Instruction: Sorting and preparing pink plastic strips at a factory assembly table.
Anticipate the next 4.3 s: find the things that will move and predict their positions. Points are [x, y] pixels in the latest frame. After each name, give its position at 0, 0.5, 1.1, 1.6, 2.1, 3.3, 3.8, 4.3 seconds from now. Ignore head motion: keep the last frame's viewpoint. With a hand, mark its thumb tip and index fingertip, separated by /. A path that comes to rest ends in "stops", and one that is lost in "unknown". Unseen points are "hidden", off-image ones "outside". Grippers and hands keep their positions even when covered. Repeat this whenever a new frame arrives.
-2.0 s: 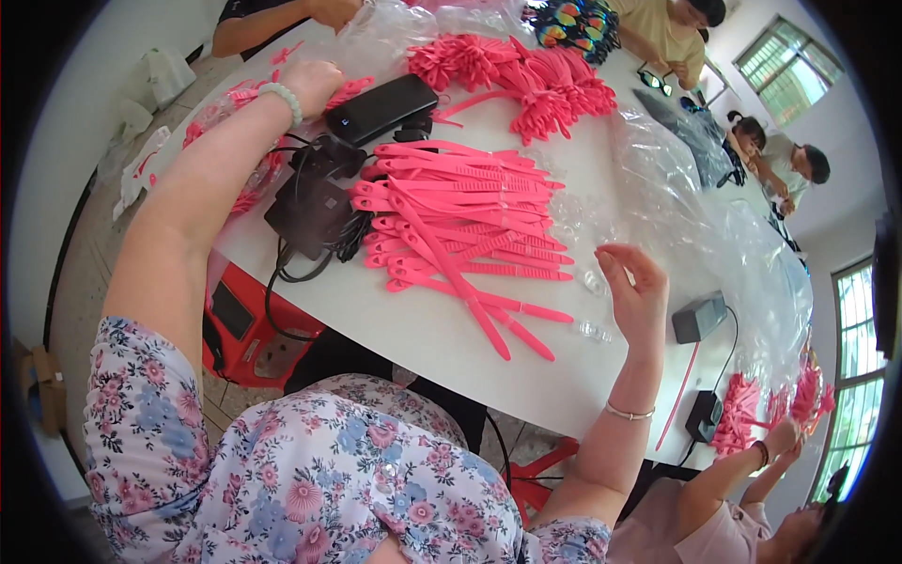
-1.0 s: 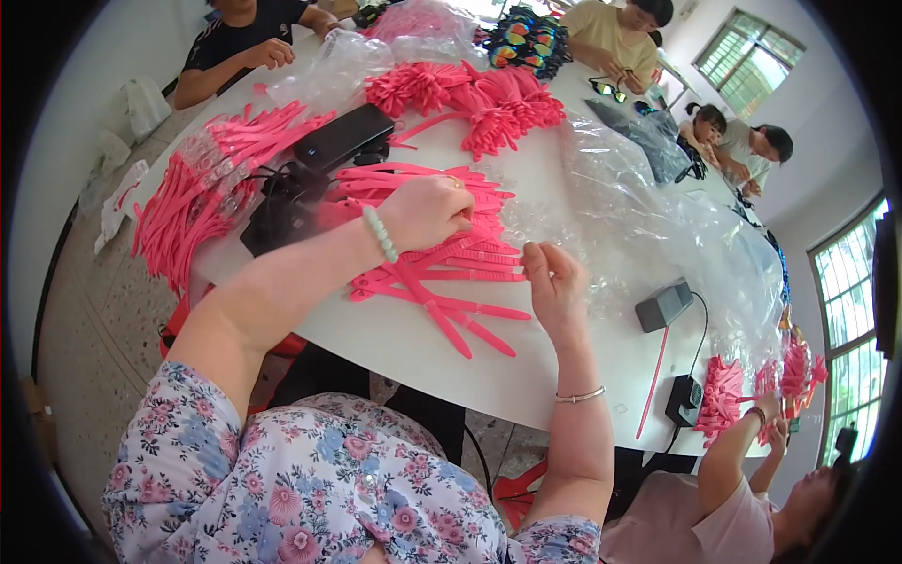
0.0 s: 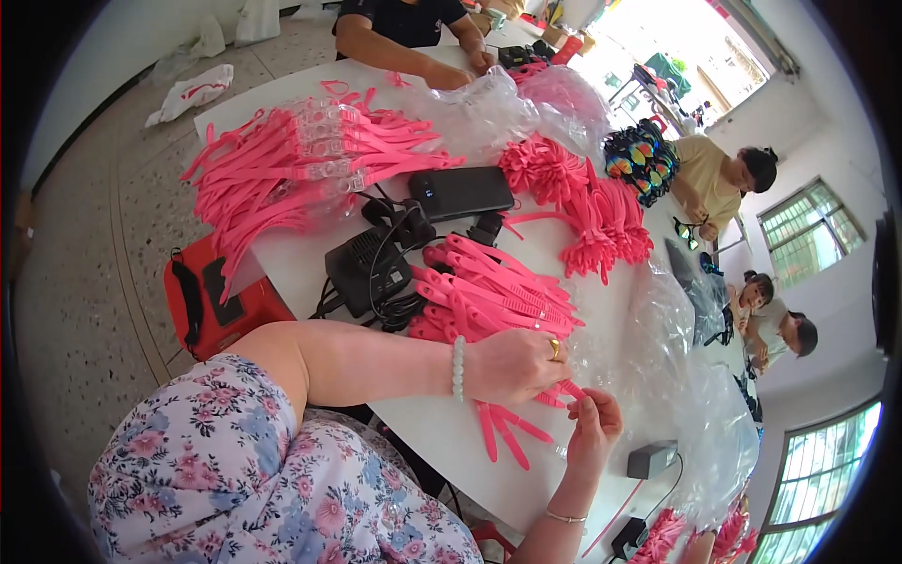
pink plastic strap: [567, 388] [560, 398] [553, 380] [552, 381] [556, 375] [546, 380] [554, 365] [562, 347]
clear plastic buckle: hidden hidden hidden hidden [605, 413] [551, 395] hidden hidden
left hand: [552, 384]/[566, 372] [544, 405]/[562, 390] [538, 383]/[558, 374] [539, 385]/[558, 377] [546, 385]/[558, 371] [544, 390]/[551, 383] [548, 364]/[548, 365] [558, 349]/[555, 349]
right hand: [587, 397]/[585, 391] [575, 402]/[573, 400] [641, 403]/[633, 397] [570, 414]/[580, 404] [615, 406]/[604, 395] [557, 393]/[549, 389] [650, 394]/[635, 395] [618, 274]/[607, 289]

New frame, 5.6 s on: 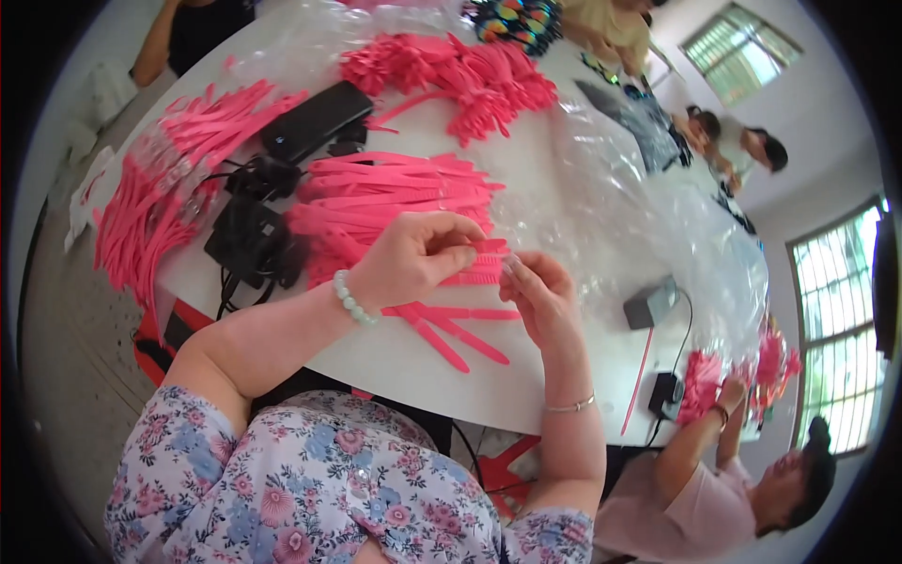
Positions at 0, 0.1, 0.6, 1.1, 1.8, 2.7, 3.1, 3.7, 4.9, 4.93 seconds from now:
pink plastic strap: [476, 245] [485, 252] [485, 264] [484, 267] [410, 138] [505, 242] [494, 129] [496, 288] [478, 273] [479, 273]
clear plastic buckle: [510, 264] [513, 268] [508, 277] [517, 273] [540, 274] [526, 285] [530, 286] [525, 289] [511, 279] [512, 281]
left hand: [471, 255]/[481, 242] [472, 261]/[482, 250] [470, 270]/[482, 260] [474, 277]/[482, 261] outside [503, 254]/[513, 247] [472, 138]/[483, 114] [496, 290]/[506, 276] [498, 298]/[496, 288] [498, 300]/[497, 289]
right hand: [519, 262]/[510, 259] [519, 266]/[510, 261] [517, 280]/[508, 267] [525, 278]/[516, 266] [542, 272]/[536, 267] [537, 280]/[535, 274] [535, 279]/[532, 273] [534, 281]/[534, 272] [511, 288]/[507, 288] [511, 288]/[507, 288]

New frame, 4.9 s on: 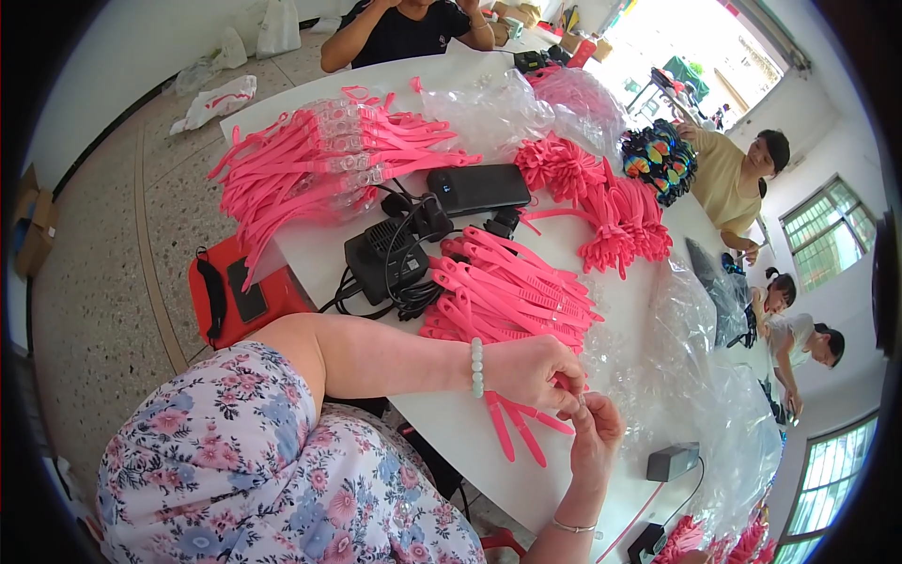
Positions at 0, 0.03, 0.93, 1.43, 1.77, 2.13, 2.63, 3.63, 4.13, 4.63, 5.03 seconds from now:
pink plastic strap: [562, 382] [563, 382] [550, 357] [551, 363] [549, 356] [555, 363] [563, 374] [568, 370] [565, 367] [580, 381] [567, 399]
clear plastic buckle: [582, 398] [583, 399] [567, 374] [567, 386] [571, 382] [571, 380] [594, 406] [582, 392] [572, 388] [584, 395] [575, 412]
left hand: [570, 409]/[570, 401] [568, 411]/[571, 402] [557, 370]/[564, 364] [550, 370]/[561, 366] [553, 363]/[557, 359] [565, 373]/[572, 367] [559, 376]/[581, 378] [578, 392]/[587, 382] [566, 384]/[581, 377] [569, 379]/[587, 375] [561, 391]/[577, 393]
right hand: [579, 405]/[575, 403] [580, 405]/[575, 403] [569, 384]/[566, 386] [561, 396]/[567, 402] [567, 394]/[567, 397] [589, 389]/[564, 393] [576, 409]/[586, 391] [578, 400]/[593, 395] [571, 399]/[573, 389] [589, 403]/[581, 398] [585, 417]/[574, 413]

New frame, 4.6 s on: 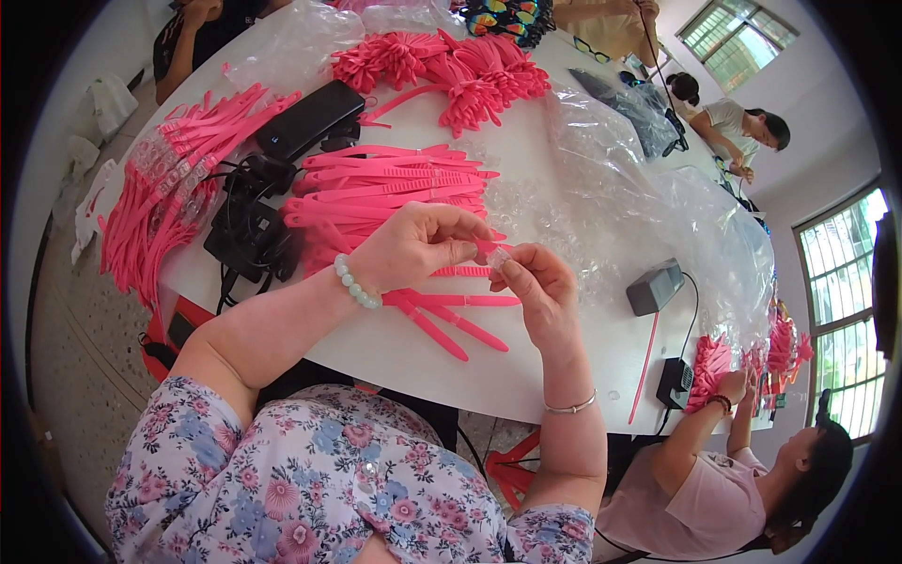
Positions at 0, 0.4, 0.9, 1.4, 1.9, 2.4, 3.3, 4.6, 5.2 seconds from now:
pink plastic strap: [485, 245] [478, 271] [483, 267] [488, 268] [488, 266] [472, 259] hidden [479, 268] [478, 256]
clear plastic buckle: [499, 258] [494, 280] [494, 280] [499, 277] [497, 271] [497, 262] [462, 248] [490, 274] [505, 263]
left hand: [472, 249]/[491, 236] [467, 266]/[487, 260] [486, 273]/[488, 267] [491, 271]/[496, 267] [482, 265]/[484, 251] [486, 272]/[479, 259] [445, 251]/[446, 251] [478, 275]/[467, 284] [487, 256]/[469, 266]
right hand: [507, 264]/[499, 262] [506, 281]/[495, 282] [504, 280]/[496, 277] [506, 272]/[496, 275] [507, 265]/[499, 272] [501, 265]/[499, 272] [476, 259]/[481, 253] [504, 273]/[501, 267] [510, 268]/[507, 262]

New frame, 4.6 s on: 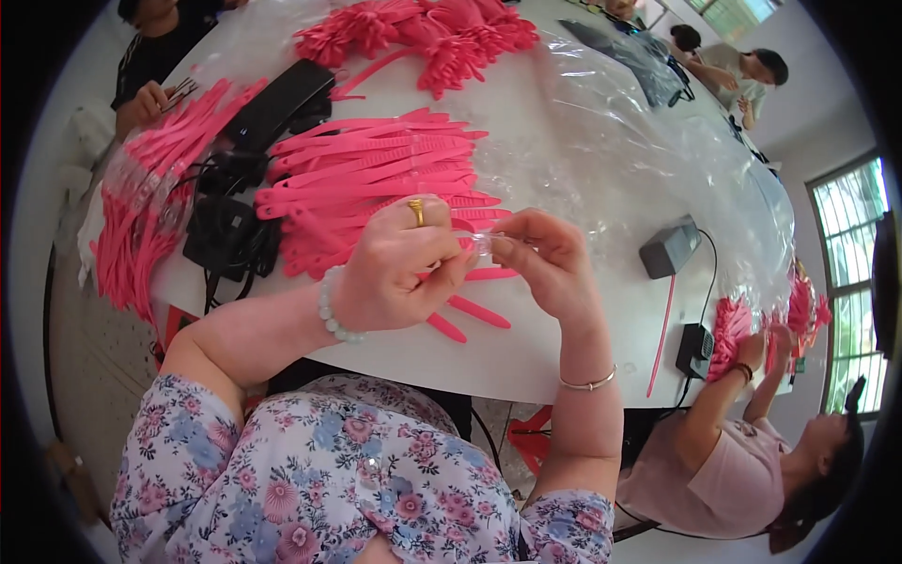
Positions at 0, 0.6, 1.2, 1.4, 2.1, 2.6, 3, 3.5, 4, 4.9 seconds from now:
pink plastic strap: [462, 243] [462, 228] [463, 236] [464, 239] [466, 248] [485, 250] [473, 248] [479, 242] [479, 246] [490, 238]
clear plastic buckle: [481, 245] [495, 232] hidden hidden hidden [495, 247] [491, 249] [494, 244] [499, 245] [508, 241]
left hand: [462, 249]/[449, 261] [471, 227]/[454, 239] [463, 264]/[449, 258] [463, 267]/[456, 260] [457, 263]/[430, 265] [467, 256]/[471, 255] [464, 253]/[462, 256] [477, 258]/[467, 252] [474, 264]/[467, 275] [476, 252]/[469, 255]
right hand: [496, 243]/[492, 237] [501, 238]/[498, 230] [469, 249]/[479, 247] [460, 257]/[473, 258] [482, 236]/[489, 247] [504, 241]/[493, 254] [507, 235]/[492, 245] [496, 231]/[503, 246] [505, 228]/[503, 247] [517, 228]/[508, 241]

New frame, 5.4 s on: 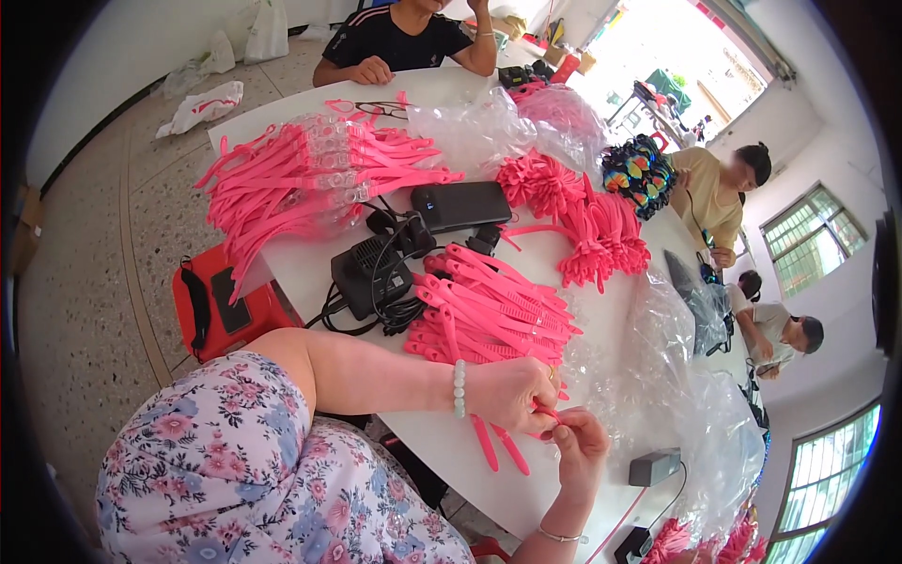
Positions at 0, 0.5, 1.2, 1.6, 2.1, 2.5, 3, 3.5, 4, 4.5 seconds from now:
pink plastic strap: [547, 412] [552, 408] [553, 406] [548, 407] [538, 401] [540, 398] [560, 399] [536, 378] [521, 369] [538, 405]
left hand: [546, 421]/[532, 414] [542, 420]/[567, 410] [546, 409]/[563, 401] [540, 411]/[557, 403] [541, 413]/[559, 399] [541, 409]/[564, 399] [574, 372]/[601, 367] [596, 233]/[608, 236] [581, 257]/[587, 252] [602, 409]/[604, 404]
right hand: [554, 426]/[558, 420] [576, 425]/[570, 425] [567, 420]/[566, 424] [562, 420]/[564, 425] [553, 418]/[556, 419] [549, 412]/[556, 416] [587, 412]/[584, 419] [594, 412]/[588, 415] [591, 413]/[585, 418] [609, 412]/[603, 413]

